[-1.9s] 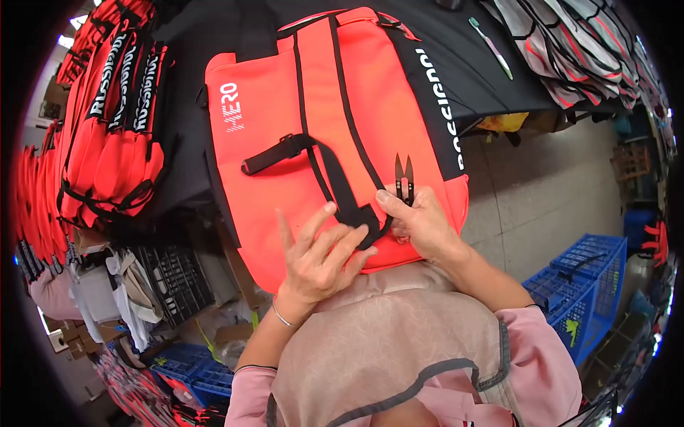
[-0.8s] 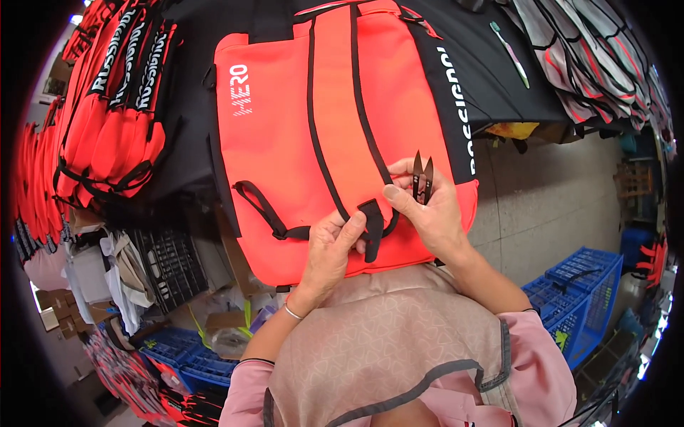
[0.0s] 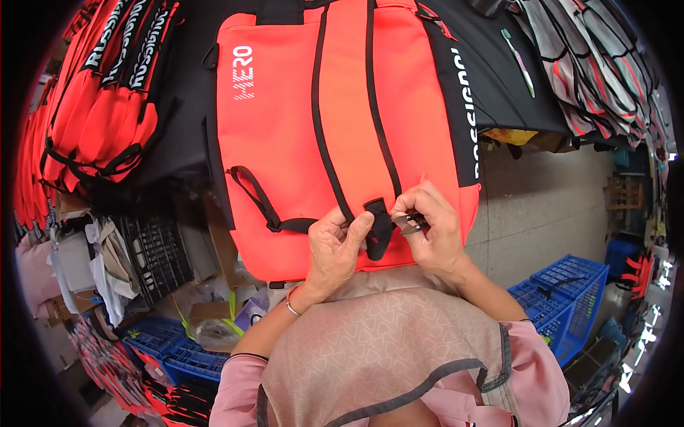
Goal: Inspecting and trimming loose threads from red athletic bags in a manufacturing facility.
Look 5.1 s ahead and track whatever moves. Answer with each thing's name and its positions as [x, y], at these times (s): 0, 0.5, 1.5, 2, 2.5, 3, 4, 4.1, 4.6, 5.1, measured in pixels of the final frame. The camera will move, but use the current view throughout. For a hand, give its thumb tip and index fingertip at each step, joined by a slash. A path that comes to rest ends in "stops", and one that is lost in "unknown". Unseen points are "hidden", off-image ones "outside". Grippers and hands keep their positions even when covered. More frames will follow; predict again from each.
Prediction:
red HERO backpack: [344, 128] [344, 130] [341, 128] [333, 133] [323, 136] [321, 141] stops
black thread snips: [413, 222] [420, 203] [418, 189] [403, 191] [388, 201] [382, 201] [388, 201] [383, 206] [371, 214] [374, 214]
left hand: [370, 214]/[375, 211] [377, 221]/[377, 206] [366, 225]/[352, 204] [344, 197]/[334, 181] [345, 198]/[333, 176] [345, 204]/[334, 178] [350, 207]/[341, 181] [350, 206]/[339, 180] [353, 209]/[340, 180] [356, 212]/[348, 180]
right hand: [398, 217]/[401, 213] [395, 208]/[400, 206] [383, 195]/[386, 181] [382, 199]/[385, 178] [393, 214]/[392, 193] [392, 212]/[385, 191] [398, 212]/[393, 190] [397, 215]/[386, 194] [402, 212]/[386, 207] [396, 218]/[396, 206]

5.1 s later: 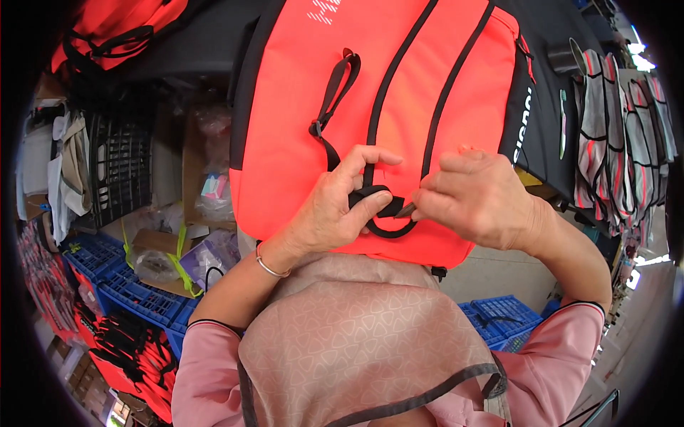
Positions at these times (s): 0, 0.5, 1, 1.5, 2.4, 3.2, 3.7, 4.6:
red HERO backpack: [379, 109] [378, 111] [375, 107] [389, 106] [397, 104] [401, 88] [420, 81] [409, 88]
black thread snips: [411, 209] [416, 208] [438, 190] [478, 208] [445, 198] [476, 169] [511, 161] [482, 131]
left hand: [386, 197]/[391, 161] [382, 196]/[386, 160] [386, 191]/[386, 158] [398, 193]/[386, 183] [398, 216]/[386, 185] [428, 216]/[430, 166] [499, 114]/[502, 104] [453, 43]/[446, 8]
right hand: [432, 222]/[439, 210] [437, 220]/[430, 202] [438, 210]/[456, 180] [463, 202]/[473, 187] [417, 200]/[420, 194] [442, 165]/[465, 151] [490, 146]/[501, 139] [454, 104]/[463, 115]

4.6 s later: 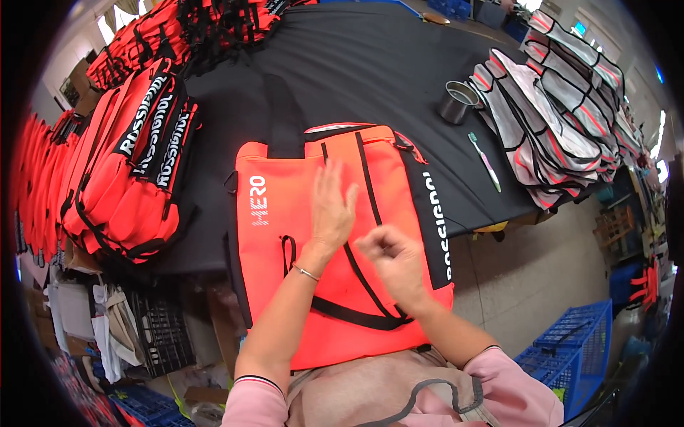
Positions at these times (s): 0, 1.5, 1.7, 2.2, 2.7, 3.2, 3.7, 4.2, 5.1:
red HERO backpack: [340, 237] [332, 235] [329, 235] [329, 244] [335, 256] [338, 255] [333, 246] [330, 246] [332, 252]
black thread snips: [385, 247] [318, 119] [322, 120] [319, 167] [413, 185] [370, 235] [373, 270] [366, 276] [413, 257]
left hand: [354, 185]/[337, 161] [289, 182]/[283, 190] [281, 183]/[279, 188] [255, 49]/[254, 58] [340, 235]/[352, 229] [361, 288]/[354, 267] [344, 281]/[336, 268] [347, 287]/[342, 274] [349, 338]/[340, 330]
right hand: [357, 242]/[365, 245] [303, 123]/[312, 133] [303, 125]/[316, 134] [299, 168]/[311, 181] [380, 181]/[391, 196] [350, 238]/[355, 249] [372, 269]/[369, 262] [366, 279]/[370, 273] [397, 256]/[403, 235]

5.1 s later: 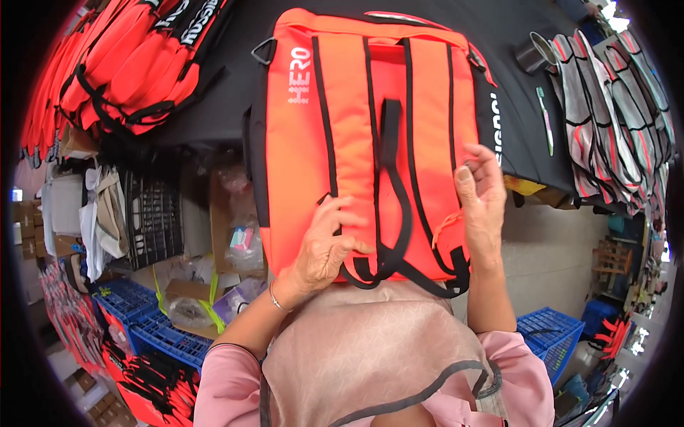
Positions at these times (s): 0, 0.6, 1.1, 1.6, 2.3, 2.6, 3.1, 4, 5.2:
black thread snips: [470, 176] [416, 223] [438, 169] [409, 174] [415, 220] [411, 219] [405, 218] stops
left hand: [368, 249]/[360, 237] [358, 219]/[367, 213] [391, 239]/[395, 225] [371, 230]/[379, 225] [373, 229]/[381, 219] [372, 229]/[381, 218] [369, 229]/[379, 219] [364, 232]/[380, 222] [366, 237]/[375, 229]
right hand: [456, 167]/[465, 148] [396, 226]/[408, 217] [414, 163]/[423, 162] [389, 174]/[394, 181] [412, 232]/[424, 209] [410, 232]/[420, 209] [410, 229]/[416, 206] [409, 232]/[414, 211] [411, 224]/[414, 207]

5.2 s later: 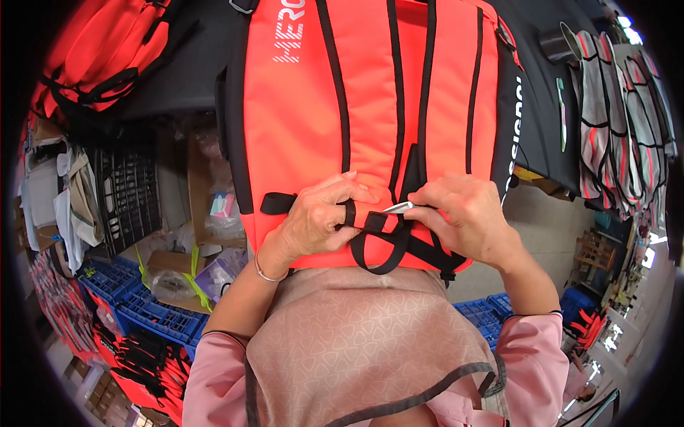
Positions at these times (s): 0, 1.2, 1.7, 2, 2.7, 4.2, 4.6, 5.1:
black thread snips: [407, 206] [411, 203] [407, 204] [406, 204] [414, 197] [387, 196] [424, 187] [426, 189]
left hand: [359, 223]/[371, 216] [358, 227]/[375, 216] [360, 225]/[375, 216] [357, 225]/[375, 216] [360, 219]/[376, 212] [371, 210]/[379, 196] [375, 206]/[386, 187] [373, 210]/[386, 197]
right hand: [413, 215]/[418, 197] [412, 210]/[416, 197] [409, 214]/[413, 199] [409, 214]/[413, 198] [406, 204]/[412, 204] [391, 199]/[388, 182] [408, 184]/[415, 183] [415, 208]/[418, 178]

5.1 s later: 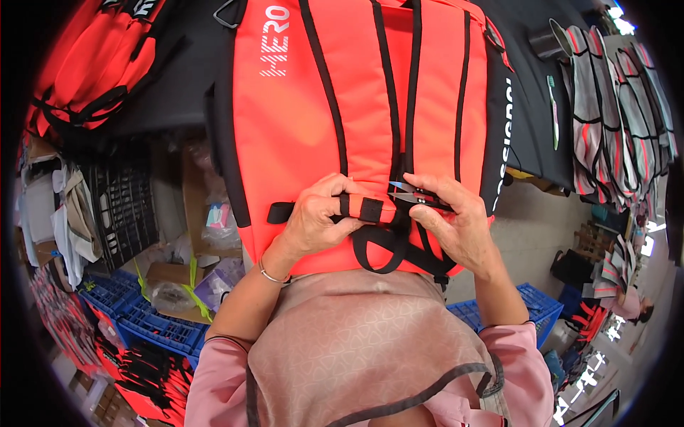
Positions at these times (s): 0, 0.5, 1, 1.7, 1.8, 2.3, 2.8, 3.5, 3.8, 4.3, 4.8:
red HERO backpack: [366, 122] [366, 122] [363, 122] [364, 121] [363, 122] [362, 120] [363, 123] [363, 125] [364, 120] [401, 121] [383, 128]
black thread snips: [418, 196] [410, 214] [409, 213] [404, 217] [398, 218] [442, 226] [417, 214] [411, 213] [444, 197] [401, 197] [422, 226]
left hand: [366, 219]/[379, 206] [368, 221]/[387, 212] [372, 216]/[387, 207] [369, 218]/[383, 204] [366, 219]/[381, 206] [372, 216]/[387, 205] [375, 219]/[390, 208] [375, 220]/[389, 206] [373, 219]/[383, 204] [352, 202]/[357, 192] [377, 216]/[391, 209]
right hand: [407, 216]/[410, 186] [409, 222]/[424, 209] [410, 230]/[420, 212] [402, 219]/[403, 195] [405, 216]/[404, 203] [413, 231]/[420, 224] [415, 221]/[431, 214] [407, 216]/[414, 213] [430, 205]/[440, 188] [393, 207]/[415, 205] [420, 233]/[435, 236]

